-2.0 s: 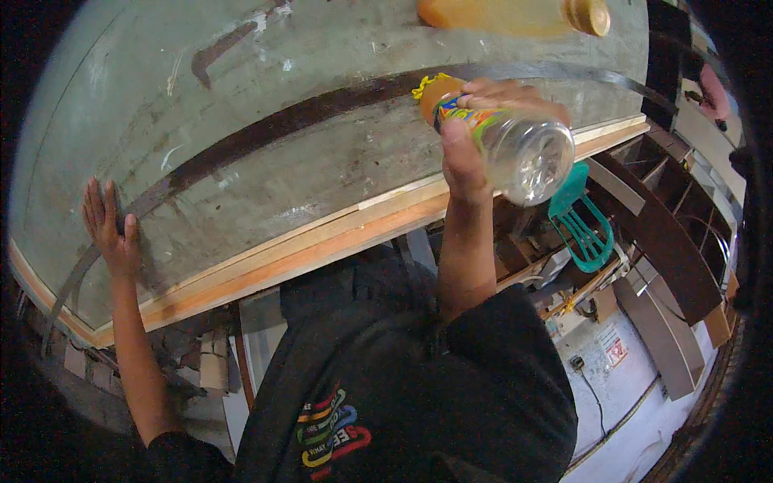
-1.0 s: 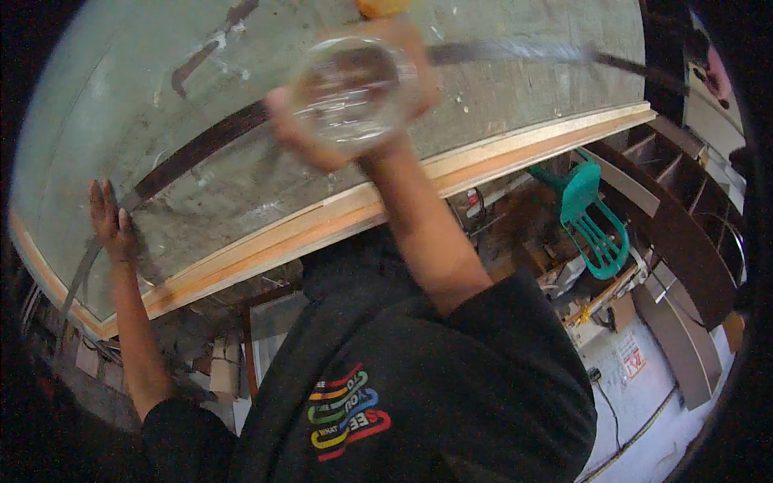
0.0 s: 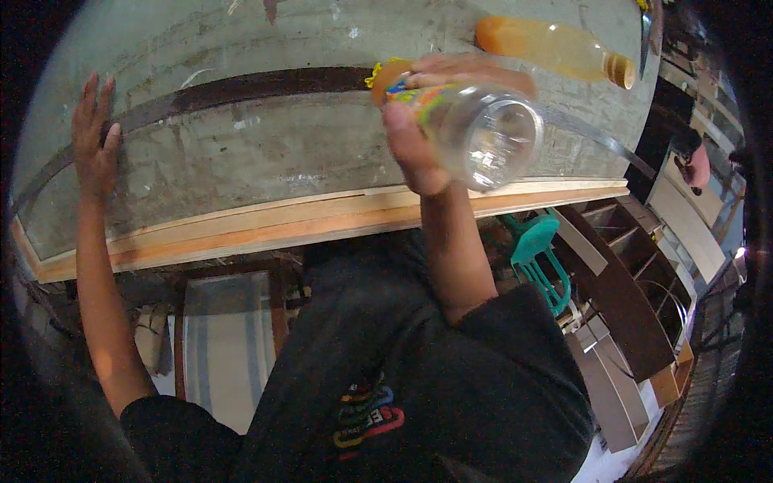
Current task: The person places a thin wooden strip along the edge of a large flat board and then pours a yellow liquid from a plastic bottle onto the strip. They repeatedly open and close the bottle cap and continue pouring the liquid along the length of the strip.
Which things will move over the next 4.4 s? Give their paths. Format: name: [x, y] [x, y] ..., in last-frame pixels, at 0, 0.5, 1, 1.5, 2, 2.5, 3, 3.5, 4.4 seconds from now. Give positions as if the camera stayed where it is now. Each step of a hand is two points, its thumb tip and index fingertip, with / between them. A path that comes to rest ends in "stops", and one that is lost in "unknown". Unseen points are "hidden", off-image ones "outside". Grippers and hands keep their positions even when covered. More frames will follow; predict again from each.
plastic bottle with green cap and blue label: [453, 121] [493, 129] [528, 118] [601, 146] [581, 163] [581, 153] [578, 148] [582, 147] [598, 205]
left hand: [115, 120]/[110, 77] [114, 116]/[111, 76] [110, 119]/[104, 77] [105, 125]/[92, 84] [105, 121]/[96, 80] [106, 126]/[94, 81] [106, 125]/[95, 81] [108, 124]/[95, 81] [107, 110]/[97, 75]
right hand: [400, 104]/[468, 74] [474, 129]/[483, 91] [494, 92]/[553, 111] [592, 125]/[607, 134] [606, 180]/[612, 161] [623, 170]/[614, 155] [577, 137]/[602, 125] [562, 138]/[581, 122] [628, 222]/[620, 201]

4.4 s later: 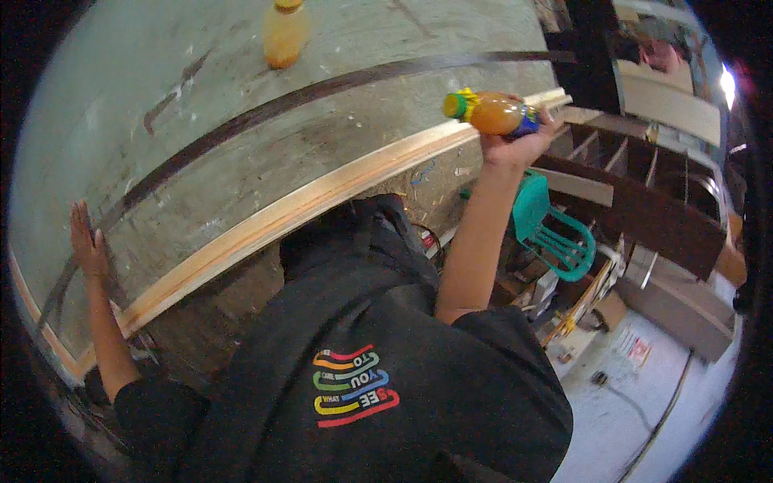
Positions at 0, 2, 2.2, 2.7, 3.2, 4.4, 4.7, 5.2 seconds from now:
plastic bottle with green cap and blue label: [499, 115] [289, 446] [303, 444] outside outside [433, 273] [471, 334] [264, 469]
left hand: [95, 227]/[81, 204] [283, 438]/[326, 397] [292, 436]/[335, 397] [289, 443]/[328, 404] [312, 450]/[346, 419] [144, 245]/[109, 213] [69, 260]/[50, 256] [71, 259]/[53, 247]
right hand: [542, 108]/[519, 95] outside outside outside outside [483, 280]/[456, 239] [531, 360]/[526, 326] outside

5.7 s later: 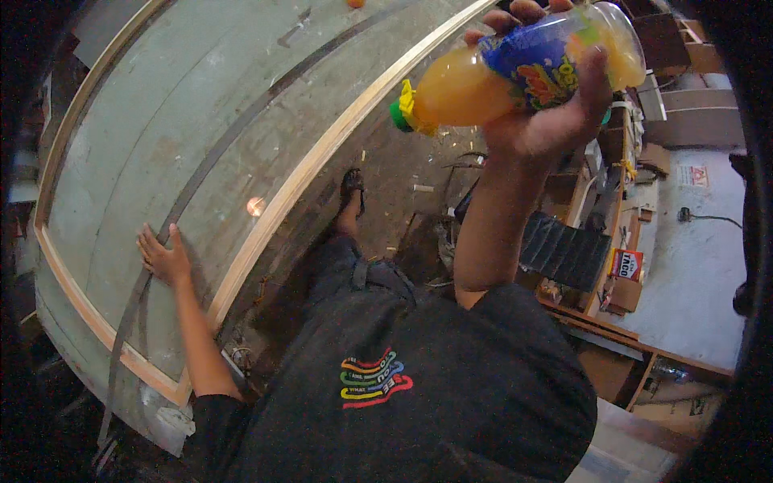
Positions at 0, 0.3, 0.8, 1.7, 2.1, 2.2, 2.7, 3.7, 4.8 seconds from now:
plastic bottle with green cap and blue label: [522, 72] [501, 62] [454, 44] [307, 50] [217, 119] [228, 114] [230, 122] [267, 67] [230, 120]
right hand: [620, 100]/outside [579, 41]/outside outside [339, 9]/outside [202, 138]/[216, 98] [210, 128]/[233, 82] [213, 150]/[232, 101] [240, 85]/[276, 48] [206, 143]/[225, 104]

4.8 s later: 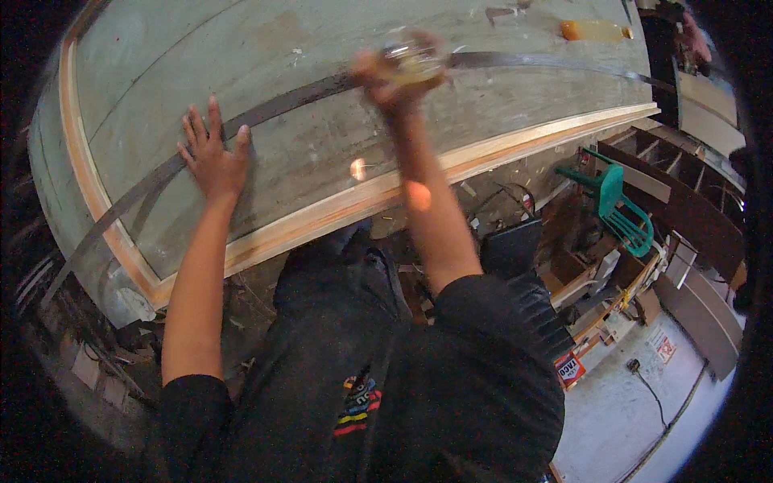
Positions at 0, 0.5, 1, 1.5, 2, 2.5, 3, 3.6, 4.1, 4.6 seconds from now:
plastic bottle with green cap and blue label: [405, 66] [264, 106] [435, 59] [360, 65] [216, 139] [314, 77] [309, 90] [321, 89] [253, 123] [251, 136]
left hand: [246, 127]/[213, 99] [251, 129]/[217, 98] [253, 124]/[217, 95] [241, 136]/[211, 104] [200, 170]/[166, 139] [201, 170]/[179, 139] unknown
right hand: [351, 63]/[418, 51] [248, 109]/[284, 68] [382, 43]/[446, 34] [310, 63]/[370, 48] [197, 138]/[229, 110] [275, 71]/[326, 50] [257, 89]/[322, 58] [273, 84]/[337, 60] [219, 136]/[257, 93] [232, 133]/[256, 96]

